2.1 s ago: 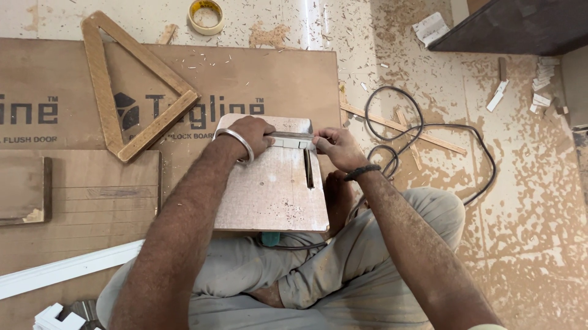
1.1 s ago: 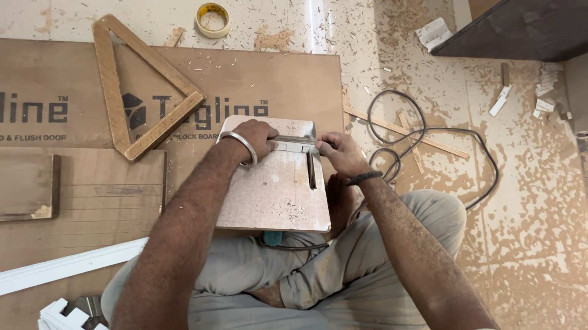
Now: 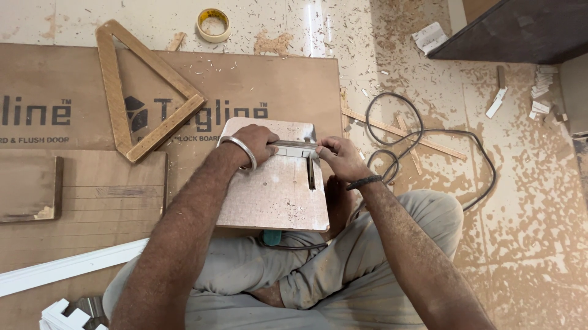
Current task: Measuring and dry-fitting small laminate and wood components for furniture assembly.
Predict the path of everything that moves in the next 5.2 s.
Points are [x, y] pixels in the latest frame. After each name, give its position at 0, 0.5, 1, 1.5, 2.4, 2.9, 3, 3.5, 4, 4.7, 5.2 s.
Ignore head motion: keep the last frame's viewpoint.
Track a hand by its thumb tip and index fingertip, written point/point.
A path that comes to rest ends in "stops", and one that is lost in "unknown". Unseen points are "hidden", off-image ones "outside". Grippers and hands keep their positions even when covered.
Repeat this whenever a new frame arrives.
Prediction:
stack of white laminate strips: [294, 149] [293, 151] [294, 152] [292, 156] [291, 141] [296, 132] stops
left hand: [277, 150]/[274, 149] [275, 151]/[273, 148] [276, 153]/[274, 148] [274, 157]/[273, 152] [276, 142]/[274, 139] [280, 132]/[278, 128] [280, 132]/[278, 129] stops
right hand: [318, 149]/[317, 148] [316, 150]/[315, 153] [317, 152]/[316, 155] [316, 156]/[316, 157] [315, 143]/[316, 141] [319, 133]/[317, 126] [318, 134]/[316, 126] [317, 136]/[315, 129] stops

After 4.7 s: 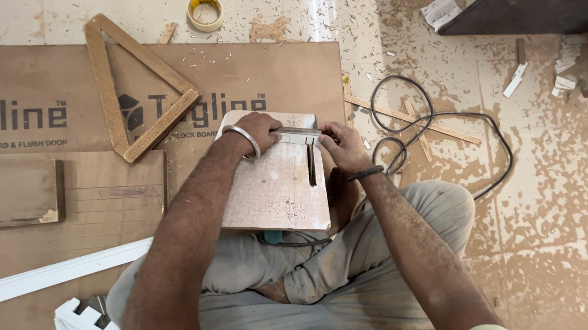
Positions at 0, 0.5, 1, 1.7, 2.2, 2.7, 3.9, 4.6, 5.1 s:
stack of white laminate strips: [297, 136] [297, 138] [297, 143] [298, 151] [299, 152] [299, 132] [296, 136] [294, 142] [294, 147]
left hand: [281, 136]/[280, 132] [281, 139]/[280, 136] [281, 144]/[280, 139] [281, 151]/[280, 148] [283, 152]/[280, 150] [283, 132]/[282, 128] [281, 136]/[281, 130] [278, 143]/[278, 137] [277, 146]/[277, 138]
right hand: [320, 137]/[318, 133] [321, 140]/[318, 134] [323, 145]/[321, 139] [325, 155]/[323, 149] [327, 155]/[326, 147] [323, 134]/[323, 132] [322, 137]/[323, 138] [321, 144]/[322, 144] [322, 148]/[322, 148]

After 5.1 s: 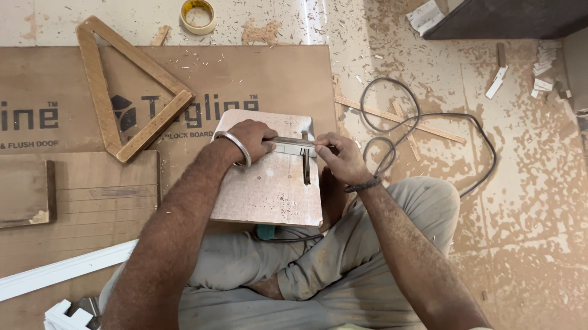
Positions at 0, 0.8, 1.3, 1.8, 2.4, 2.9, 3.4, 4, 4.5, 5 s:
stack of white laminate strips: [291, 147] [295, 154] [296, 139] [298, 128] [298, 129] stops
left hand: [275, 146]/[275, 139] [277, 153]/[278, 145] [280, 139]/[280, 134] [282, 127]/[282, 122] [281, 128]/[281, 124] stops
right hand: [318, 148]/[318, 148] [323, 157]/[322, 155] [322, 141]/[323, 139] [321, 128]/[322, 130] [320, 130]/[321, 131] stops

